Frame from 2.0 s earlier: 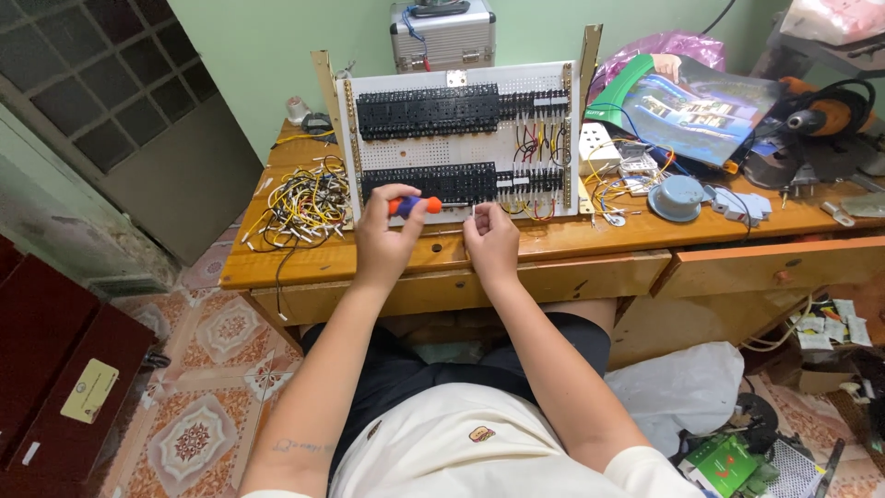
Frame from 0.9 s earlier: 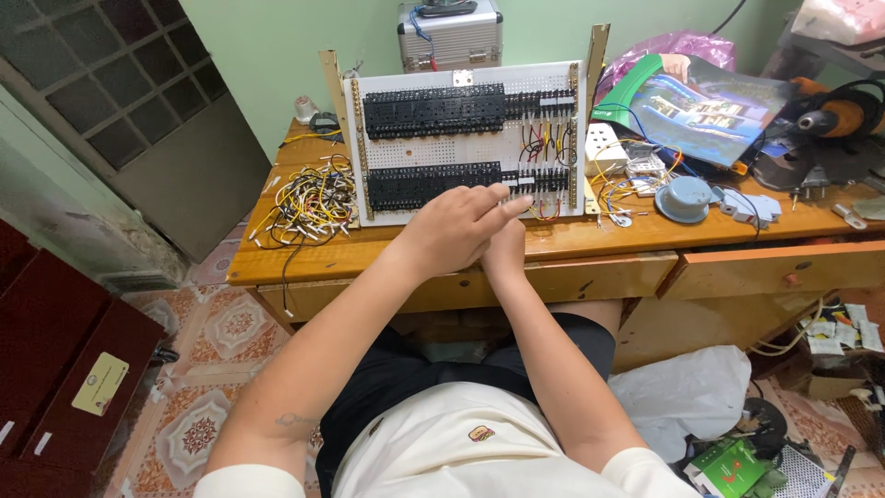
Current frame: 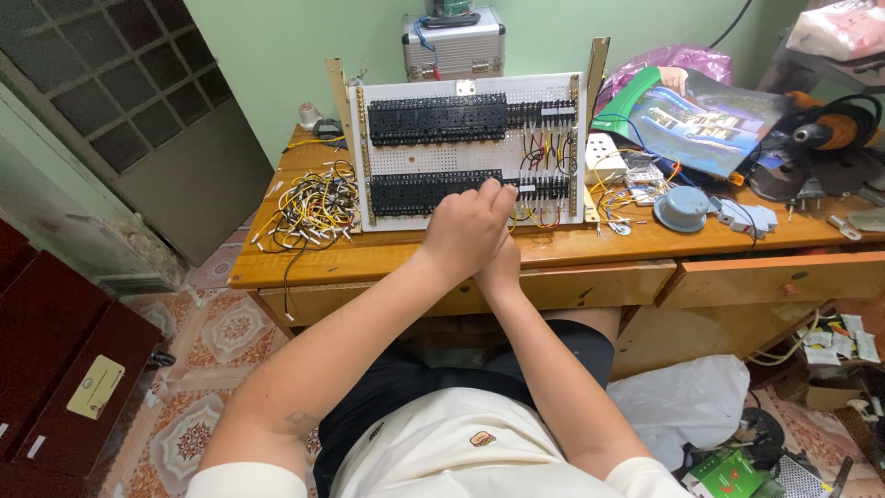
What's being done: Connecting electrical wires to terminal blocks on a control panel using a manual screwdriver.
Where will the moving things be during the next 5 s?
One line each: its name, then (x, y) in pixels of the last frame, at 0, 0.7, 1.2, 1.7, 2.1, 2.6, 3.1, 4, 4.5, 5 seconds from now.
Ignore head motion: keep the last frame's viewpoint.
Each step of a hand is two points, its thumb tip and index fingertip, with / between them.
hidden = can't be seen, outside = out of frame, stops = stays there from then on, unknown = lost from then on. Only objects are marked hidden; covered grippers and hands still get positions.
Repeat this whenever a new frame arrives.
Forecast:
left hand: (500, 223)/(505, 202) (499, 224)/(503, 198) (496, 221)/(506, 186) (489, 216)/(499, 201) (490, 221)/(492, 192) (502, 214)/(500, 198) (506, 221)/(508, 225) (502, 214)/(517, 199) (499, 206)/(502, 180) (501, 215)/(531, 183)
right hand: (474, 232)/(475, 240) (465, 235)/(467, 242) (464, 238)/(467, 244) (461, 234)/(464, 240) (461, 234)/(464, 239) (461, 236)/(465, 240) (458, 234)/(462, 238) (457, 236)/(461, 239) stops

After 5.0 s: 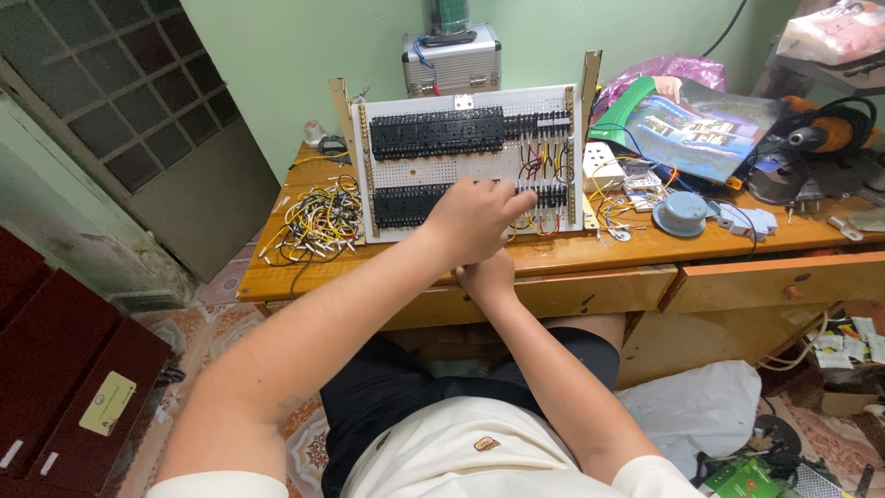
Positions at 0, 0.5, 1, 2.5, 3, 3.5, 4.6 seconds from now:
left hand: (502, 228)/(531, 196) (506, 207)/(499, 184) (503, 215)/(510, 194) (464, 225)/(455, 222) (469, 225)/(460, 219) (477, 235)/(473, 223) (475, 219)/(469, 201)

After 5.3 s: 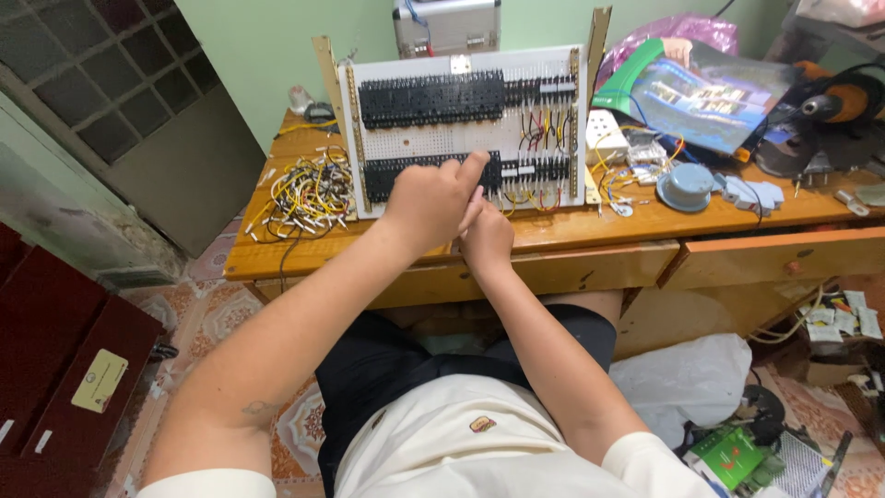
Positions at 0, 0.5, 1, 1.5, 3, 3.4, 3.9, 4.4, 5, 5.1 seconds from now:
right hand: (465, 216)/(469, 215) (461, 210)/(477, 204) (462, 215)/(473, 208) (466, 215)/(478, 195) (461, 219)/(472, 213) (457, 216)/(469, 210) (459, 215)/(472, 214) (460, 217)/(481, 194) (460, 216)/(469, 206) (459, 217)/(469, 206)

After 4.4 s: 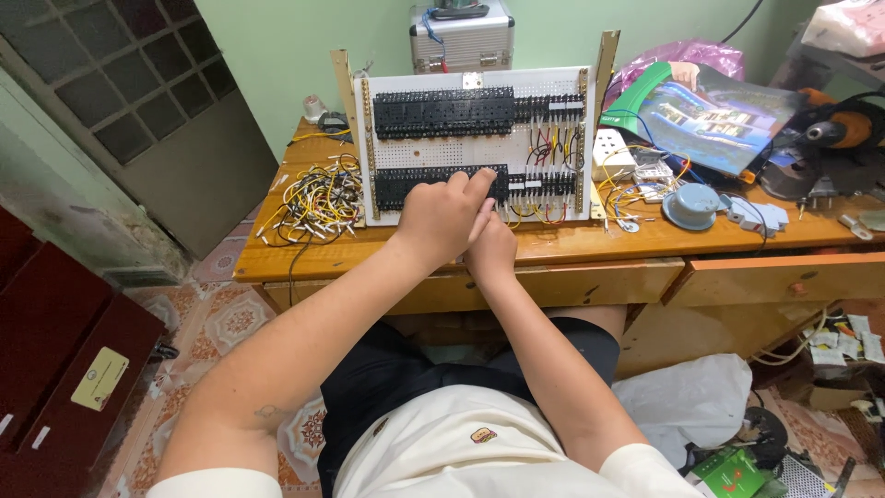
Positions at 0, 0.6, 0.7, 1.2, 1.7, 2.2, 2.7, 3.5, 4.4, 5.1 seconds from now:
blue and orange screwdriver: hidden hidden hidden hidden hidden (378, 231) (402, 273) (411, 272) (437, 248) (433, 260)
left hand: (488, 204)/(489, 172) (483, 203)/(479, 172) (483, 204)/(479, 172) (479, 205)/(479, 170) (479, 207)/(482, 174) (380, 242)/(372, 236) (402, 278)/(403, 261) (411, 272)/(413, 258) (422, 260)/(427, 258) (425, 281)/(426, 270)
right hand: (468, 227)/(490, 205) (469, 226)/(478, 216) (468, 226)/(478, 216) (467, 222)/(474, 216) (464, 230)/(472, 226) (454, 236)/(454, 234) (455, 239)/(455, 237) (456, 240)/(456, 237) (458, 239)/(456, 239) (462, 234)/(465, 231)

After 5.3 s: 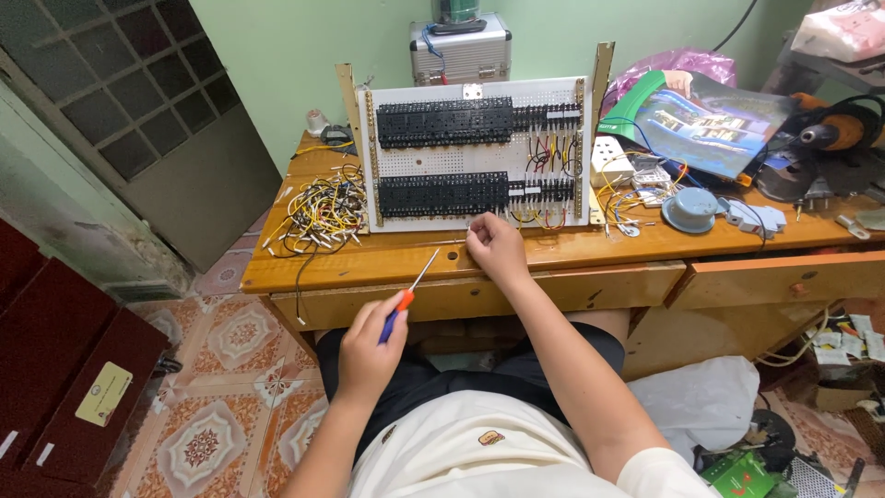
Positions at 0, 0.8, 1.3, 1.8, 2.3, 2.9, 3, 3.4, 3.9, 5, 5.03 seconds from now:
blue and orange screwdriver: (401, 306) (406, 370) (408, 370) (407, 370) (402, 368) (441, 229) (446, 223) hidden hidden hidden hidden
left hand: (404, 314)/(404, 293) (404, 378)/(407, 361) (404, 379)/(407, 362) (405, 378)/(404, 359) (403, 378)/(398, 364) (447, 234)/(433, 222) (452, 229)/(440, 217) (477, 232)/(481, 220) (481, 218)/(482, 188) stops
right hand: (468, 236)/(470, 232) (476, 223)/(472, 229) (478, 221)/(483, 224) (478, 223)/(484, 225) (478, 222)/(484, 225) (477, 228)/(484, 223) (476, 227)/(484, 223) (476, 225)/(486, 222) (476, 218)/(474, 227) stops

